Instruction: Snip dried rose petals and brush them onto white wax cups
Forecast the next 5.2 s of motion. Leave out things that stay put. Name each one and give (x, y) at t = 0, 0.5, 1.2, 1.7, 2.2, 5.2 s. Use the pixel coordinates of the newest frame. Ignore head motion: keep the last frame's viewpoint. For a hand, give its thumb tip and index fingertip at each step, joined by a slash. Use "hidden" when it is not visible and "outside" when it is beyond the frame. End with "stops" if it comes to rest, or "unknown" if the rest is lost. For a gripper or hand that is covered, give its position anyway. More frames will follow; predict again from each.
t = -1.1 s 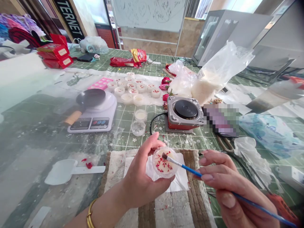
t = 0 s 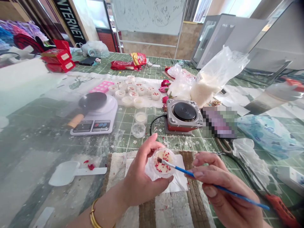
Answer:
blue paintbrush: (211, 184) (207, 179) (218, 185) (229, 181) (228, 177) (229, 180)
left hand: (169, 176)/(156, 135) (169, 177)/(156, 134) (168, 176)/(154, 135) (167, 175)/(155, 136) (168, 173)/(156, 136) (127, 94)/(127, 89)
right hand: (206, 189)/(198, 179) (203, 184)/(196, 176) (210, 188)/(201, 179) (226, 189)/(215, 181) (232, 182)/(218, 177) (218, 179)/(214, 176)

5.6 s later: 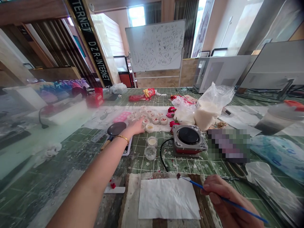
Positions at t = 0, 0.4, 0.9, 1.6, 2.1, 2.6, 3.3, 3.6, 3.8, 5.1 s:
blue paintbrush: (219, 197) (221, 199) (215, 194) (225, 195) (262, 223) (248, 197) stops
plain white wax cup: (142, 128) (140, 128) (137, 147) (137, 151) stops
red dried rose petal: (113, 186) (113, 186) (113, 186) (113, 186) (113, 186) (113, 186) (114, 186) (127, 180) (130, 180) (168, 187)
small metal snips: outside outside outside outside outside outside outside (238, 225) (240, 226) (187, 179)
left hand: (144, 127)/(143, 123) (143, 130)/(142, 113) (137, 152)/(144, 133) (128, 138)/(128, 140) (106, 184)/(110, 184) (107, 182)/(106, 186) (113, 188)/(110, 192) (127, 181)/(124, 183) unknown
right hand: (212, 197)/(204, 192) (213, 200)/(205, 194) (207, 195)/(200, 191) (218, 199)/(209, 189) outside/(244, 213) (262, 225)/(253, 212) outside/(247, 220) outside/(239, 222) outside (190, 178)/(180, 185)

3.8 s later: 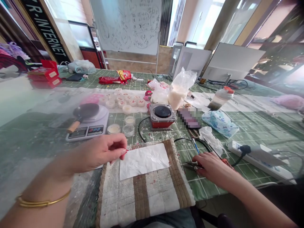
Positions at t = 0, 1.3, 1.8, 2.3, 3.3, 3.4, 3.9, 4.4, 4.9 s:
red dried rose petal: (108, 150) (145, 147) (144, 151) (146, 151) (145, 151) (146, 152) stops
small metal snips: (193, 165) (159, 139) (157, 153) (158, 154) (156, 154) (157, 155) (155, 156) stops
right hand: (198, 168)/(195, 167) (162, 138)/(155, 146) (153, 159)/(155, 155) (153, 160)/(158, 157) (151, 163)/(158, 160) (151, 162)/(159, 160) (151, 162)/(162, 162) stops

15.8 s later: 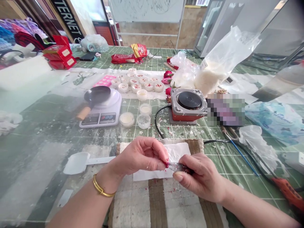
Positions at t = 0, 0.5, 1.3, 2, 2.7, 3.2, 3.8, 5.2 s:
left hand: (164, 170)/(164, 161) (165, 168)/(163, 162) (163, 171)/(161, 161) (165, 171)/(160, 157) (164, 170)/(160, 155) (165, 170)/(160, 155) stops

